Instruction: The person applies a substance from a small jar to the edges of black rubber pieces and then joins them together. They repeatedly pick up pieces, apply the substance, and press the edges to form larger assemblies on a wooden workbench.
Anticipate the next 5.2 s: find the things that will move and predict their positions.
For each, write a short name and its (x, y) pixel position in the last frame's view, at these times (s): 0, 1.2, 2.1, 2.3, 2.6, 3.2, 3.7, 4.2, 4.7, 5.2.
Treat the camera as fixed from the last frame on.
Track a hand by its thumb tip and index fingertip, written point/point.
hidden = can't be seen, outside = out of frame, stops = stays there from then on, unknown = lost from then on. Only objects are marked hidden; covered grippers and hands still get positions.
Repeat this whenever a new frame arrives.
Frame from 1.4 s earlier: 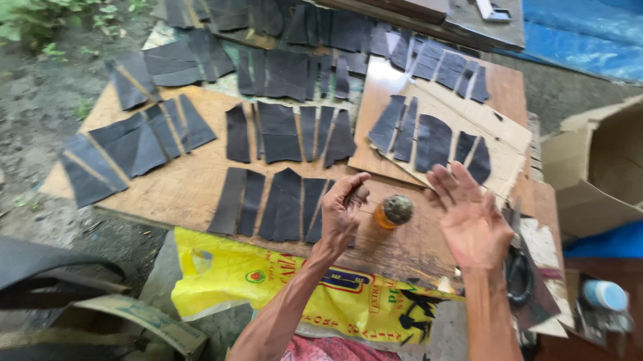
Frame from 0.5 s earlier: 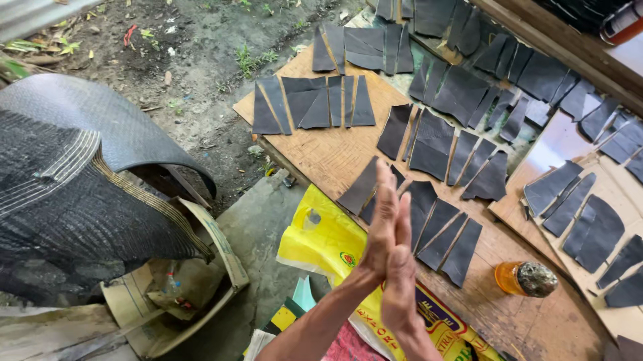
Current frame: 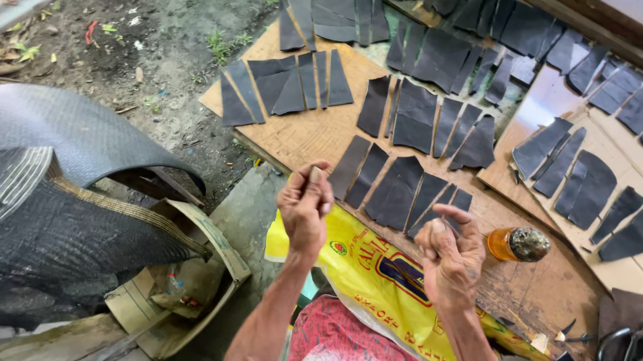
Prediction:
brownish-black rectangular rubber strip: (349, 167) (401, 189) (395, 210) (418, 223) (431, 223) (439, 222) (444, 224) stops
black tapered rubber strip: (367, 175) (416, 242) (451, 241) (457, 240) (466, 238) (475, 236) stops
left hand: (320, 172)/(327, 162) (407, 201)/(408, 199) (403, 231)/(406, 206) (418, 251)/(426, 216) (430, 255)/(442, 215) (438, 258)/(449, 214) (442, 260)/(454, 215) stops
right hand: (435, 226)/(441, 211) (414, 219)/(440, 190) (435, 268)/(448, 236) (443, 265)/(452, 233) (448, 264)/(462, 229) (454, 262)/(474, 228) (455, 263)/(473, 228) (456, 266)/(476, 229) (454, 265)/(476, 230) (450, 265)/(473, 231)

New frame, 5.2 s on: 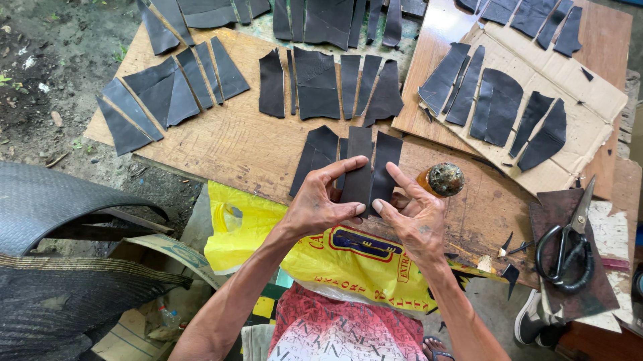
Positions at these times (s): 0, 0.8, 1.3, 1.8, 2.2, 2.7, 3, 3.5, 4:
brownish-black rectangular rubber strip: (358, 172) (354, 174) (354, 176) (356, 177) (356, 178) (352, 182) stops
black tapered rubber strip: (386, 173) (382, 174) (381, 176) (385, 178) (384, 179) (382, 183) (382, 183) (381, 184) (383, 190)
right hand: (375, 206)/(389, 165) (374, 209)/(388, 164) (372, 210)/(387, 166) (377, 197)/(383, 170) (377, 200)/(381, 172) (374, 204)/(379, 174) (373, 204)/(379, 175) (372, 207)/(378, 177) (374, 208)/(381, 181)

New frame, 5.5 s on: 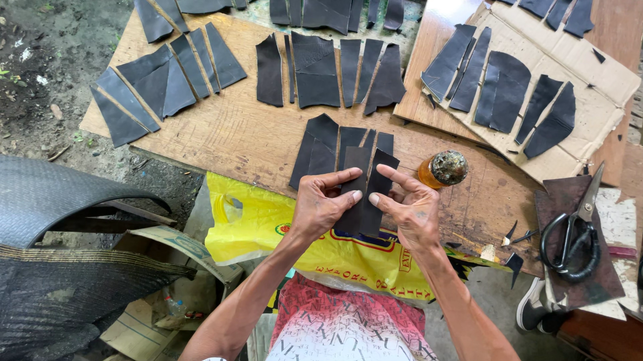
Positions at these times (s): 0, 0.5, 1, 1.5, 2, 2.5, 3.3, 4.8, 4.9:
brownish-black rectangular rubber strip: (353, 189) (352, 190) (352, 191) (354, 194) (352, 200) (352, 199) (349, 204) (350, 212) (350, 212)
black tapered rubber strip: (378, 193) (377, 193) (378, 195) (376, 198) (376, 200) (375, 201) (373, 206) (373, 215) (373, 215)

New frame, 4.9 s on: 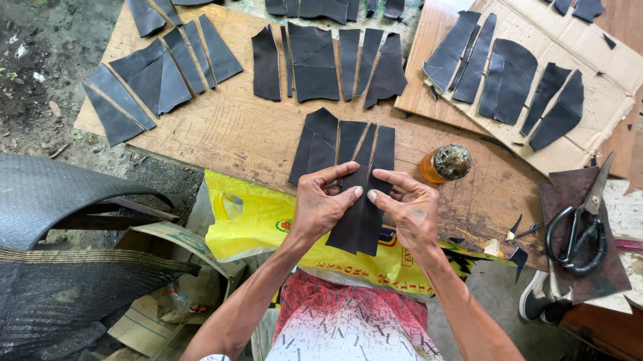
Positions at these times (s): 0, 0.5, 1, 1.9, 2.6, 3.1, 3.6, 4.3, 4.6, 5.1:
brownish-black rectangular rubber strip: (350, 209) (351, 210) (349, 210) (349, 209) (357, 213) (356, 208) (355, 200) (338, 204) (308, 204) (254, 180)
black tapered rubber strip: (374, 211) (375, 212) (372, 212) (373, 212) (382, 215) (381, 212) (379, 200) (361, 201) (329, 199) (272, 167)
left hand: (360, 190)/(357, 165) (358, 190)/(355, 166) (359, 191)/(355, 166) (361, 185)/(358, 168) (365, 185)/(362, 168) (363, 178)/(359, 168) (359, 172)/(356, 164) (339, 174)/(332, 161) (310, 179)/(308, 173) (269, 177)/(236, 143)
right hand: (372, 196)/(376, 173) (373, 195)/(377, 173) (371, 197)/(376, 175) (376, 195)/(381, 173) (381, 186)/(385, 175) (379, 182)/(384, 173) (380, 180)/(373, 174) (347, 194)/(346, 189) (324, 216)/(323, 214) (315, 180)/(331, 136)

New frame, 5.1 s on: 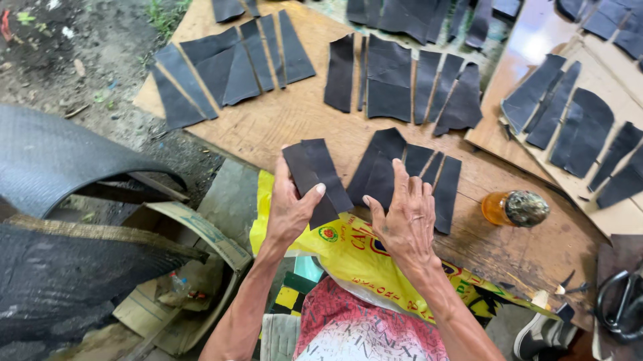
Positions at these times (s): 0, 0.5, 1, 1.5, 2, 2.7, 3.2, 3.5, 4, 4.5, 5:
brownish-black rectangular rubber strip: (307, 186) (310, 176) (356, 185) (364, 183) (364, 184) (365, 181) (365, 181) (364, 182) (366, 178) (367, 180) (376, 191)
black tapered rubber strip: (329, 176) (331, 166) (380, 185) (387, 184) (388, 184) (388, 183) (389, 183) (389, 184) (390, 180) (389, 183) (401, 196)
wide pointed black rubber piece: (377, 168) (404, 174) (419, 184) (424, 186) (424, 186) (420, 187) (421, 189) (420, 190) (422, 186) (421, 188) (430, 201)
left hand: (324, 186)/(297, 145) (332, 187)/(323, 159) (378, 212)/(374, 170) (383, 218)/(379, 166) (384, 221)/(379, 166) (385, 214)/(379, 165) (388, 214)/(380, 165) (392, 214)/(381, 165) (386, 215)/(381, 162) (385, 216)/(382, 164) (387, 217)/(395, 177)
right hand: (369, 198)/(399, 159) (407, 197)/(409, 179) (402, 217)/(420, 187) (404, 219)/(424, 192) (405, 218)/(423, 190) (400, 220)/(421, 189) (405, 219)/(416, 193) (406, 220)/(414, 191) (403, 224)/(418, 187) (396, 221)/(417, 192) (415, 223)/(422, 194)

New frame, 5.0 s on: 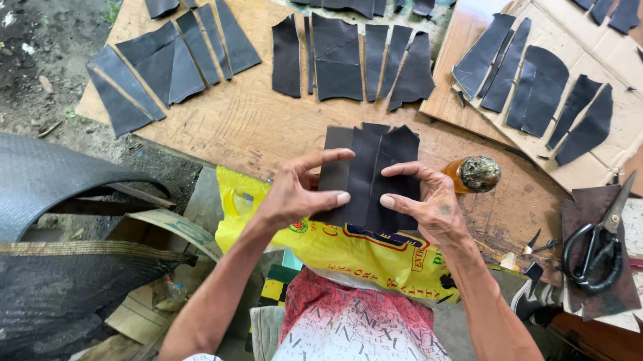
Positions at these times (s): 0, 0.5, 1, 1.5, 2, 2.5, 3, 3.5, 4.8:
brownish-black rectangular rubber strip: (336, 175) (335, 178) (332, 176) (331, 176) (336, 180) (332, 182) (333, 184) (334, 184) (333, 192)
black tapered rubber strip: (362, 178) (359, 182) (356, 176) (355, 176) (358, 181) (354, 183) (356, 185) (358, 186) (358, 194)
wide pointed black rubber piece: (395, 178) (396, 185) (396, 187) (399, 186) (392, 192) (392, 193) (390, 195) (391, 195) (390, 203)
right hand: (382, 203)/(387, 172) (378, 202)/(381, 177) (378, 199)/(384, 171) (376, 203)/(387, 173) (371, 209)/(382, 178) (372, 209)/(382, 180) (370, 208)/(379, 183) stops

